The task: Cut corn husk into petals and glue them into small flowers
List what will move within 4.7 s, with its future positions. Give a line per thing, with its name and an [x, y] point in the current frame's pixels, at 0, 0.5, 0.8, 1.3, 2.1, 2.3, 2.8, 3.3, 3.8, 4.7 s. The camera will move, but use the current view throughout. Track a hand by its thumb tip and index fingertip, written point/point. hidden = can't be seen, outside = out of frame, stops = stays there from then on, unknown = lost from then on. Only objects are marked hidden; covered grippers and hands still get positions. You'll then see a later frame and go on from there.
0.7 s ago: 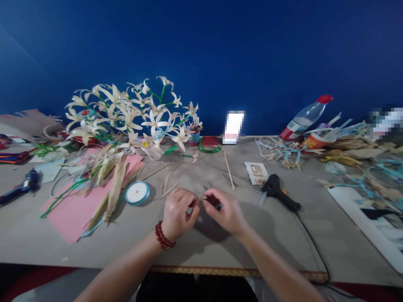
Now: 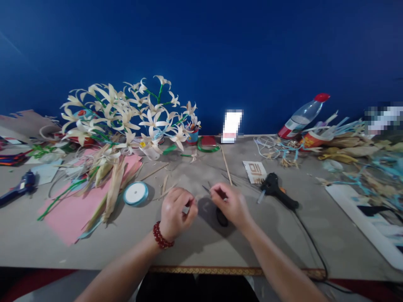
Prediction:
small corn husk petal: [200, 198] [202, 200] [201, 199] [200, 202] [203, 198] [203, 198] [199, 199] [205, 201] [209, 198] [193, 171]
left hand: [193, 202]/[194, 207] [195, 204]/[195, 209] [194, 201]/[194, 209] [195, 195]/[199, 201] [194, 203]/[197, 195] [196, 206]/[204, 200] [194, 202]/[198, 202] [186, 194]/[190, 191] [190, 197]/[192, 202] [208, 244]/[210, 246]
right hand: [211, 193]/[210, 197] [210, 196]/[210, 199] [208, 206]/[199, 198] [203, 200]/[203, 203] [208, 195]/[210, 199] [206, 196]/[208, 201] [204, 204]/[203, 203] [207, 201]/[209, 206] [210, 199]/[210, 203] [197, 168]/[195, 168]

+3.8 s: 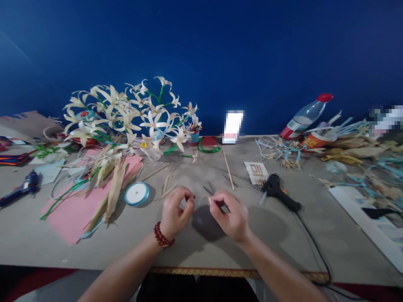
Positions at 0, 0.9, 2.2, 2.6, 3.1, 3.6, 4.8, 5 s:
black-handled scissors: [219, 206] [219, 206] [219, 206] [219, 206] [222, 209] [226, 206] [201, 231] [198, 227]
small corn husk petal: [210, 200] [194, 171] [184, 167] stops
narrow corn husk strip: hidden hidden [186, 183] [199, 199] [199, 197] [200, 197] [180, 190] [179, 190]
left hand: [191, 198]/[193, 203] [209, 245]/[211, 248] [194, 204]/[193, 217] [202, 208]/[202, 214] [204, 206]/[201, 212] [202, 205]/[198, 208] [184, 195]/[181, 200] [185, 197]/[182, 201]
right hand: [211, 201]/[212, 204] [199, 168]/[196, 169] [195, 193]/[195, 189] [207, 213]/[206, 204] [226, 220]/[228, 214] [235, 212]/[235, 210] [193, 240]/[202, 241] [191, 236]/[199, 239]

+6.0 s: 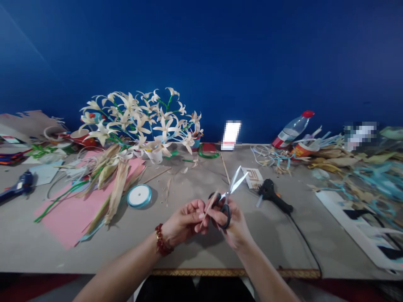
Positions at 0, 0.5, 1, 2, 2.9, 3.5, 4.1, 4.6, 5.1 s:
black-handled scissors: [225, 198] [221, 201] [208, 226] [208, 226] [227, 204] [206, 222] stops
narrow corn husk strip: [210, 205] [203, 200] [202, 200] [202, 200] [209, 213] [202, 202] stops
left hand: [205, 214]/[202, 212] [202, 207]/[200, 209] [202, 206]/[198, 209] [201, 207]/[198, 209] [210, 215]/[204, 217] [203, 206]/[199, 209] stops
right hand: [209, 209]/[211, 205] [209, 211]/[214, 209] [201, 234]/[209, 236] [203, 230]/[212, 238] [211, 212]/[215, 209] [201, 229]/[205, 231] [197, 230]/[202, 233] stops

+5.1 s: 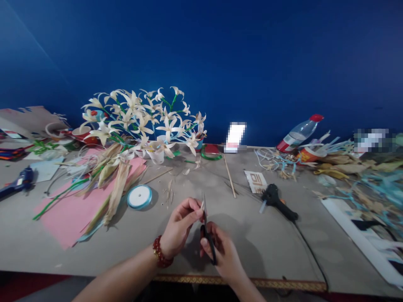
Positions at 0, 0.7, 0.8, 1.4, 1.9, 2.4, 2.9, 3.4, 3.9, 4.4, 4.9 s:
black-handled scissors: [205, 229] [205, 229] [205, 229] [206, 228] [229, 209] [231, 210] [221, 236] [221, 236] [222, 238] [219, 220] [220, 232]
narrow corn husk strip: [202, 206] [202, 205] [202, 205] [202, 206] [212, 217] [207, 213] [201, 210] [201, 211] [201, 210] [207, 217] [203, 213]
left hand: [202, 210]/[199, 214] [203, 210]/[199, 215] [203, 210]/[199, 215] [203, 210]/[199, 215] [213, 219]/[207, 221] [207, 212]/[205, 216] [203, 210]/[202, 213] [204, 212]/[203, 214] [204, 212]/[203, 212] [205, 213]/[204, 214] [208, 213]/[204, 219]
right hand: [201, 236]/[204, 239] [200, 238]/[204, 240] [200, 238]/[204, 240] [203, 235]/[206, 241] [213, 216]/[217, 213] [212, 216]/[216, 213] [220, 246]/[223, 250] [218, 245]/[228, 249] [216, 250]/[232, 249] [212, 231]/[221, 230] [214, 246]/[225, 242]

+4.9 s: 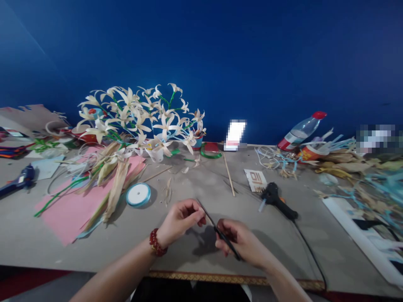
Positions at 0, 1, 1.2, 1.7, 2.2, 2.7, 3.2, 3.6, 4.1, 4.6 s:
black-handled scissors: [217, 230] [228, 229] [227, 227] [227, 228] [229, 228] [218, 207] [219, 210] [219, 225] [216, 231] [211, 227]
narrow corn husk strip: [200, 211] [200, 213] [200, 214] [199, 213] [201, 215] [206, 220] [202, 216] [198, 209] stops
left hand: [205, 211]/[202, 217] [206, 215]/[207, 220] [206, 215]/[206, 221] [207, 215]/[208, 220] [209, 217]/[209, 222] [206, 226]/[207, 225] [207, 220]/[204, 220] [202, 211]/[200, 212] [201, 209]/[198, 212] [200, 207]/[196, 210]
right hand: [212, 245]/[223, 240] [223, 241]/[236, 237] [222, 240]/[233, 235] [223, 238]/[234, 234] [225, 239]/[238, 236] [209, 221]/[211, 213] [210, 220]/[213, 215] [216, 239]/[224, 234] [213, 243]/[222, 242] [210, 236]/[213, 239]

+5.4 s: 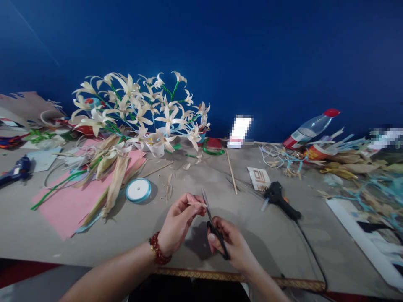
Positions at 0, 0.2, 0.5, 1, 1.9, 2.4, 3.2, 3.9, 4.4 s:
black-handled scissors: [211, 224] [213, 225] [220, 230] [222, 233] [224, 233] [237, 220] [228, 214] [231, 226] [231, 226]
narrow corn husk strip: [198, 204] [198, 204] [200, 209] [200, 210] [202, 211] [207, 211] [209, 212] [203, 216] [207, 210]
left hand: [202, 204]/[198, 210] [201, 204]/[198, 208] [205, 209]/[200, 212] [205, 210]/[200, 211] [207, 211]/[201, 212] [209, 209]/[207, 213] [211, 208]/[207, 217] [206, 208]/[206, 215] [211, 209]/[205, 214]
right hand: [207, 233]/[212, 236] [210, 233]/[217, 236] [218, 243]/[227, 241] [217, 246]/[230, 243] [218, 249]/[234, 242] [236, 226]/[245, 222] [235, 230]/[239, 218] [208, 214]/[205, 214] [207, 206]/[210, 207]

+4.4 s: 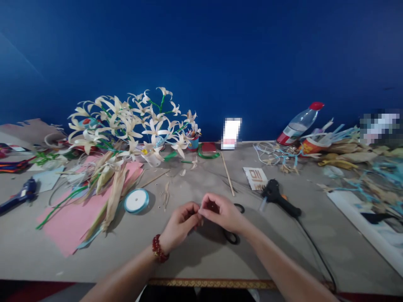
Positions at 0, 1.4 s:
black-handled scissors: [228, 227] [227, 214]
narrow corn husk strip: [201, 215] [195, 209]
left hand: [204, 213]/[200, 219] [195, 209]/[193, 211]
right hand: [200, 211]/[205, 212] [237, 220]/[237, 218]

